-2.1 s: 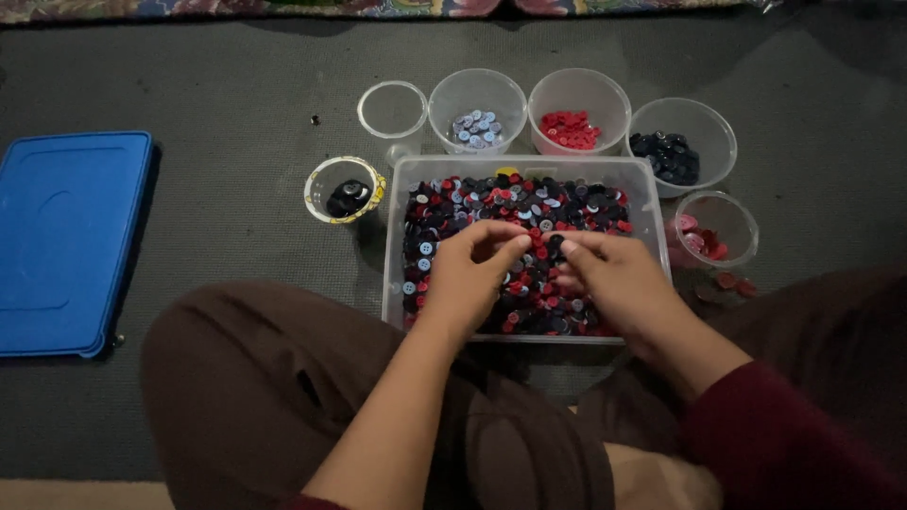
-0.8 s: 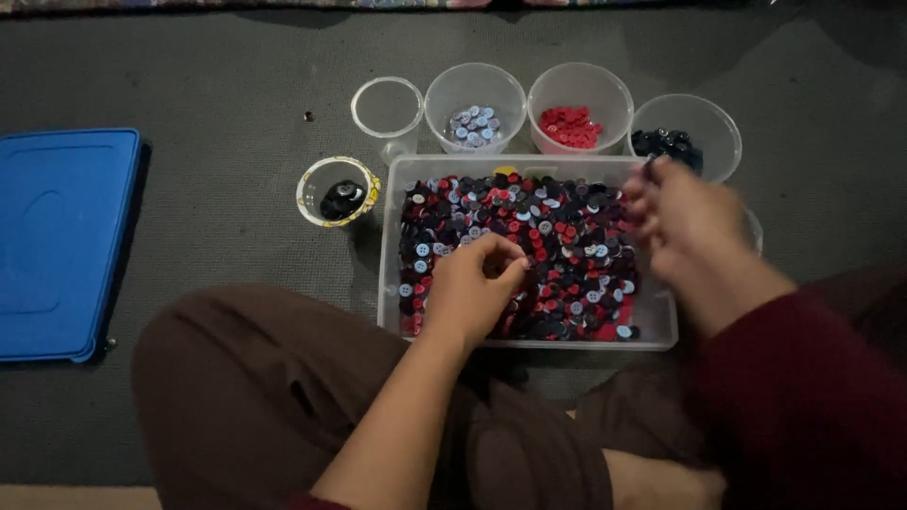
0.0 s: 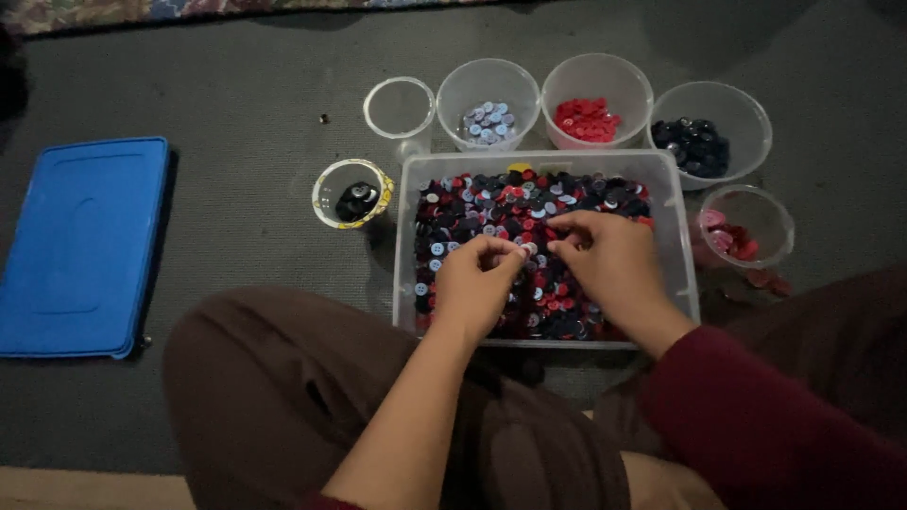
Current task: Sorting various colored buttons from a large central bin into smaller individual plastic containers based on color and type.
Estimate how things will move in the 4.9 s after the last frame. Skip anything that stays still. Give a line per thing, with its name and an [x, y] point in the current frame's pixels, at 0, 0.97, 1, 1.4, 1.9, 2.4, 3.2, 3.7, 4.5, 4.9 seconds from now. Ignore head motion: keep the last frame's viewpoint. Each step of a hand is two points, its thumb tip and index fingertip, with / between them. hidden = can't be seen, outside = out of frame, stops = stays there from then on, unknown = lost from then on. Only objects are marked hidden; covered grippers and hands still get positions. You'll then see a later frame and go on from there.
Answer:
small red button: [526, 251] [596, 120] [592, 123] hidden hidden hidden hidden hidden hidden hidden
black button: hidden [608, 204] [607, 201] [578, 220] hidden hidden hidden hidden hidden hidden
light blue button: hidden hidden hidden hidden hidden hidden hidden [565, 239] [559, 229] [507, 142]
left hand: [519, 258]/[517, 256] [604, 127]/[583, 126] [602, 132]/[579, 129] [568, 227]/[565, 224] [546, 239]/[545, 238] [549, 259]/[546, 241] [556, 238]/[553, 240] [561, 246]/[550, 244] [552, 235]/[549, 231] [510, 145]/[503, 149]
right hand: [559, 253]/[552, 232] [610, 211]/[613, 197] [610, 210]/[613, 195] [589, 226]/[591, 208] [560, 179]/[561, 163] [675, 150]/[661, 143] [566, 255]/[559, 237] [569, 252]/[570, 244] [600, 218]/[593, 223] [605, 222]/[597, 225]

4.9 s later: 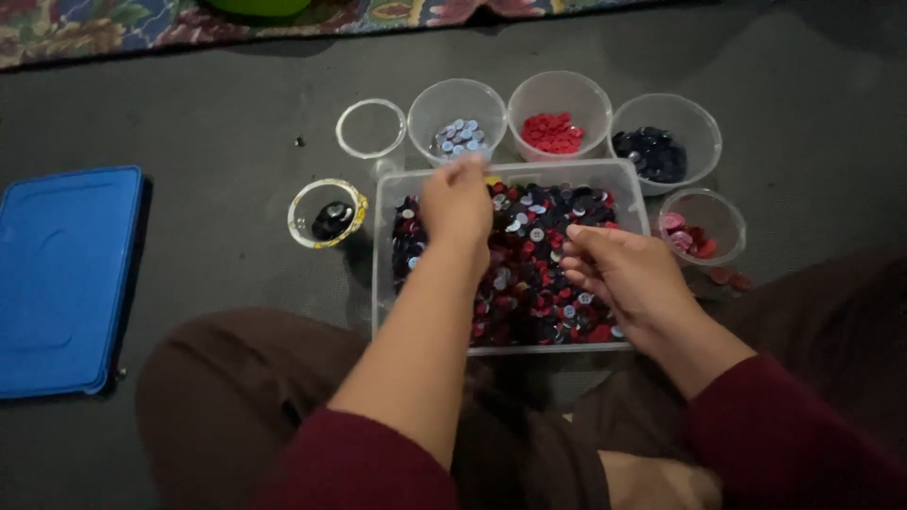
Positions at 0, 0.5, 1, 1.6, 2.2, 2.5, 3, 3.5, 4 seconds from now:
left hand: [482, 161]/[477, 165] [537, 277]/[527, 264] [526, 276]/[524, 271] [536, 283]/[540, 274] [551, 292]/[545, 290] [540, 295]/[539, 290] [544, 304]/[531, 294] [535, 295]/[515, 284] [529, 292]/[516, 279]
right hand: [575, 231]/[569, 234] [677, 160]/[658, 169] [562, 269]/[556, 245] [553, 282]/[548, 272] [566, 293]/[560, 283] [556, 307]/[553, 294] [580, 299]/[563, 289] [573, 295]/[568, 288] [576, 281]/[562, 285]

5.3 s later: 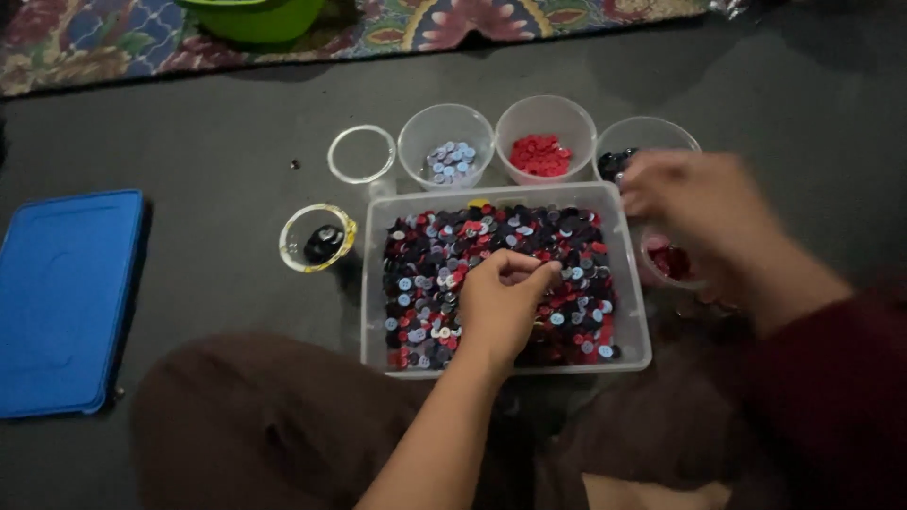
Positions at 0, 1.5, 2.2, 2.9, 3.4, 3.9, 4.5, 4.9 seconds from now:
left hand: [552, 270]/[543, 275] [661, 182]/[631, 169] [506, 326]/[504, 318] [495, 286]/[486, 274] [505, 291]/[486, 273] [516, 297]/[504, 280] [488, 285]/[489, 280] [451, 180]/[460, 189]
right hand: [634, 186]/[621, 179] [595, 293]/[596, 281] [528, 344]/[525, 332] [552, 279]/[552, 270] [545, 286]/[543, 271] [519, 292]/[522, 277] [638, 188]/[653, 162] [543, 293]/[543, 271]

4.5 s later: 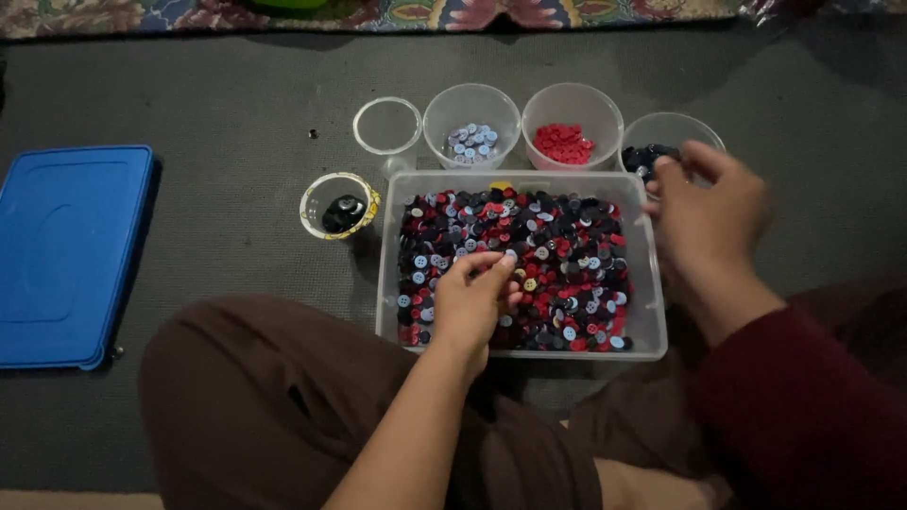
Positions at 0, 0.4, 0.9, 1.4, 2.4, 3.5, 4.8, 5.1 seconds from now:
left hand: [507, 262]/[506, 258] [474, 155]/[482, 165] [515, 294]/[515, 282] [506, 273]/[506, 266] [520, 248]/[515, 237] [523, 260]/[524, 253] [517, 270]/[516, 262] [510, 262]/[512, 254]
right hand: [667, 171]/[683, 147] [560, 274]/[560, 253] [543, 297]/[543, 285] [548, 271]/[545, 262] [544, 254]/[547, 230] [526, 261]/[528, 247] [529, 287]/[527, 261] [550, 297]/[549, 281]

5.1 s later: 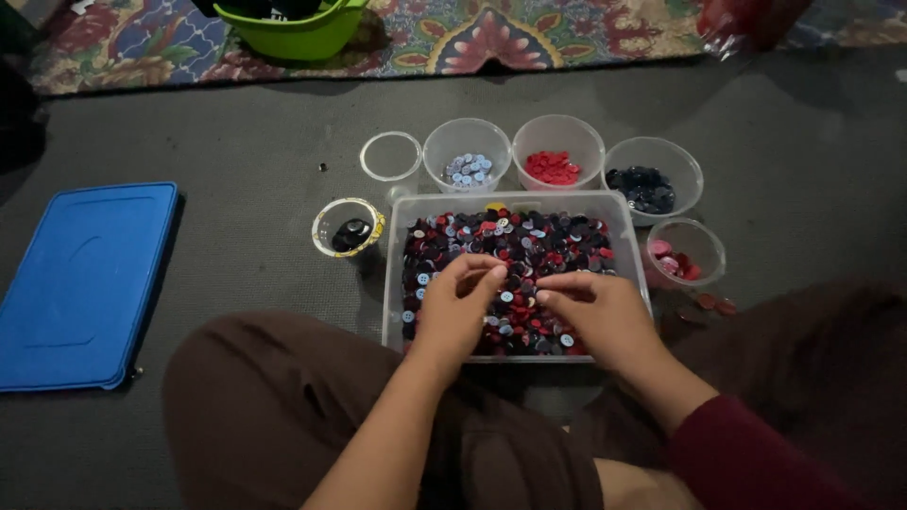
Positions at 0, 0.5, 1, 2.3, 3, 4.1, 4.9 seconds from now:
left hand: [503, 273]/[505, 266] [512, 284]/[503, 275] [504, 283]/[499, 275] [519, 291]/[514, 283] [527, 310]/[529, 300] [505, 277]/[505, 270] [515, 277]/[511, 271]
right hand: [542, 304]/[541, 290] [557, 298]/[562, 285] [566, 286]/[573, 278] [537, 279]/[542, 257] [565, 256]/[558, 241] [556, 277]/[552, 263] [540, 263]/[549, 247]

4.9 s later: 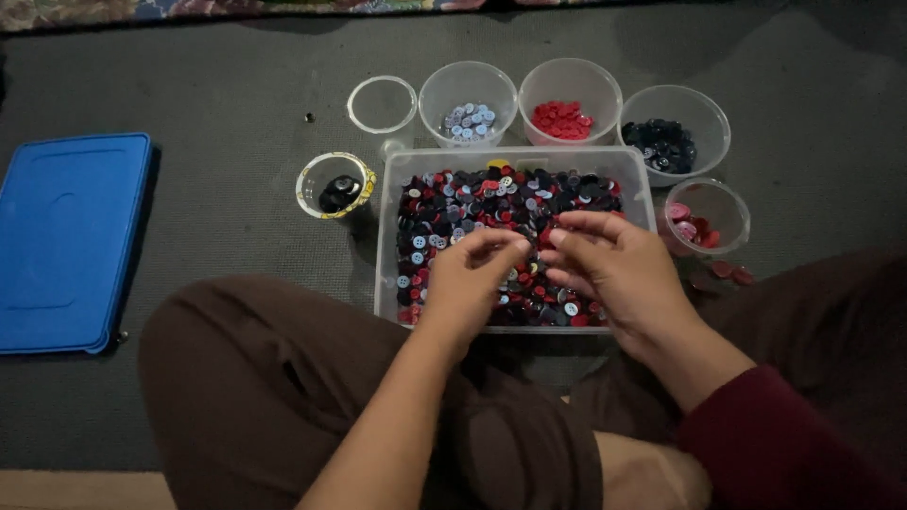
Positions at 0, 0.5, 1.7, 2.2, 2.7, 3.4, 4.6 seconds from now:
dark navy button: hidden hidden hidden hidden [523, 232] [544, 224] hidden
left hand: [527, 248]/[523, 241] [530, 252]/[526, 247] [505, 278]/[502, 271] [501, 237]/[504, 236] [515, 232]/[518, 234] [524, 222]/[524, 222] [559, 172]/[537, 168]
right hand: [556, 233]/[566, 216] [548, 129]/[552, 113] [723, 107]/[695, 119] [532, 253]/[530, 239] [517, 246]/[524, 234] [557, 221]/[550, 225] [577, 262]/[579, 240]

